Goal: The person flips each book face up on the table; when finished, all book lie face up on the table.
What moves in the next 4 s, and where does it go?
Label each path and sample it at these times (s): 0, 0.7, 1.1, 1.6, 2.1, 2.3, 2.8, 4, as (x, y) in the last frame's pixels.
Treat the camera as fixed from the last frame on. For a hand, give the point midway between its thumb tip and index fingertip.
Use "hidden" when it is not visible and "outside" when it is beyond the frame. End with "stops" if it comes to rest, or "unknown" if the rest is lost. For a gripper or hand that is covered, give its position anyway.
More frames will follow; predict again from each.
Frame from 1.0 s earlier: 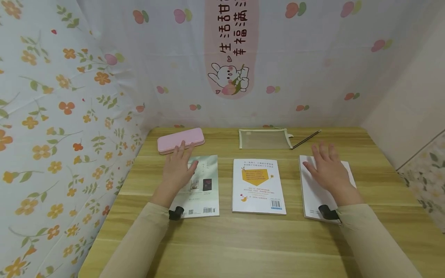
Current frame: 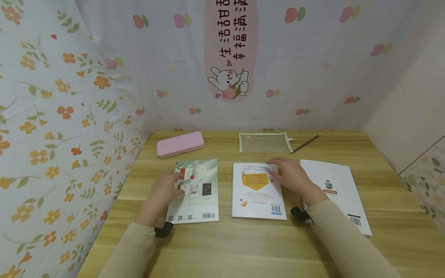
white and pale green magazine: (195, 190) (195, 190) (195, 190) (195, 190) (195, 190) (196, 190) (197, 190) (194, 177)
left hand: (185, 186) (179, 199) (179, 204) (181, 208) (179, 210) (179, 210) (179, 209) (168, 197)
right hand: (271, 168) (236, 167) (225, 166) (218, 167) (217, 168) (217, 167) (220, 167) (226, 161)

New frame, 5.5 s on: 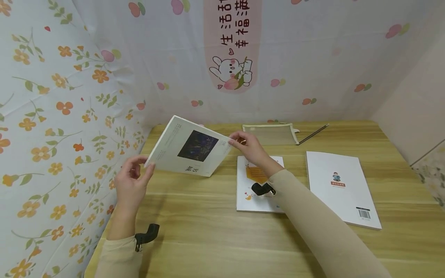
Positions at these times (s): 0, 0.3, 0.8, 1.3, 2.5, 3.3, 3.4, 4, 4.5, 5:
white and pale green magazine: (191, 148) (190, 152) (191, 167) (195, 179) (196, 183) stops
left hand: (151, 163) (151, 163) (155, 173) (163, 197) (167, 173) (171, 172) (171, 172) (171, 179) (170, 189) (167, 197)
right hand: (231, 141) (228, 143) (226, 155) (223, 160) (228, 176) (226, 193) (226, 192) (228, 184) (228, 175) (227, 167)

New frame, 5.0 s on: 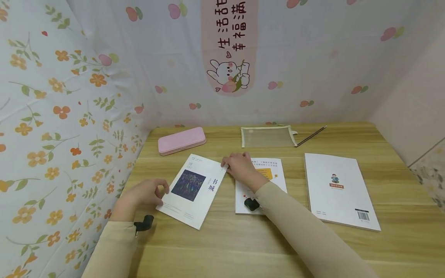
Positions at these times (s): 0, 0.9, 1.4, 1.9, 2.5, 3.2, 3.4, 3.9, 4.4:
left hand: (166, 200) (172, 207) (180, 191) (202, 185) (225, 191) (240, 202) stops
right hand: (226, 169) (221, 170) (232, 172) (258, 173) (284, 170) stops

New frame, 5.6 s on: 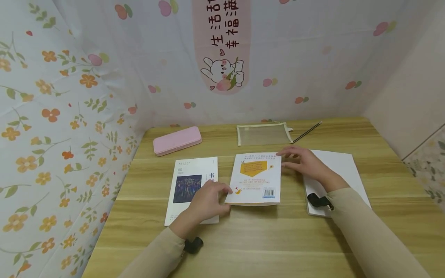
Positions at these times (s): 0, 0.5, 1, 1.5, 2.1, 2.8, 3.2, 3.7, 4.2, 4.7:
picture book with orange bear cover: (255, 177) (256, 171) (258, 166) (256, 162) (255, 158) (254, 168) (257, 180) (256, 185) stops
left hand: (233, 201) (233, 197) (231, 191) (226, 185) (225, 181) (227, 185) (236, 202) (241, 211) (231, 188) (228, 180)
right hand: (282, 160) (286, 150) (288, 144) (290, 140) (290, 138) (285, 148) (279, 157) (275, 165) (285, 181) (289, 194)

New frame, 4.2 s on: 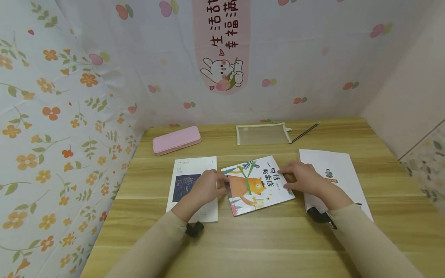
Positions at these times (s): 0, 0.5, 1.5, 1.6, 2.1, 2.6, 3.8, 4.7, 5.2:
left hand: (230, 187) (227, 179) (228, 186) (229, 187) (233, 195) (239, 203) (257, 200) (300, 205) (310, 205)
right hand: (283, 181) (287, 193) (289, 180) (289, 179) (285, 170) (280, 165) (328, 162) (351, 165) (352, 165)

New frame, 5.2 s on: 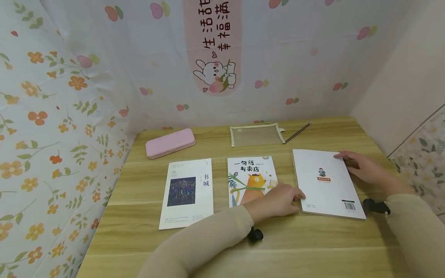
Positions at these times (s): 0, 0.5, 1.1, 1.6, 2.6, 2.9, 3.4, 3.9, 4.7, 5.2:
large book with white back and colorful front: (327, 182) (327, 184) (327, 182) (324, 175) (321, 162) (322, 160) (323, 160) (325, 164) (326, 183) (325, 193)
left hand: (304, 205) (304, 205) (304, 209) (296, 197) (291, 183) (292, 183) (296, 185) (300, 183) (315, 209) (320, 226)
right hand: (344, 164) (346, 162) (350, 164) (352, 162) (353, 145) (354, 139) (355, 135) (351, 140) (337, 159) (328, 163)

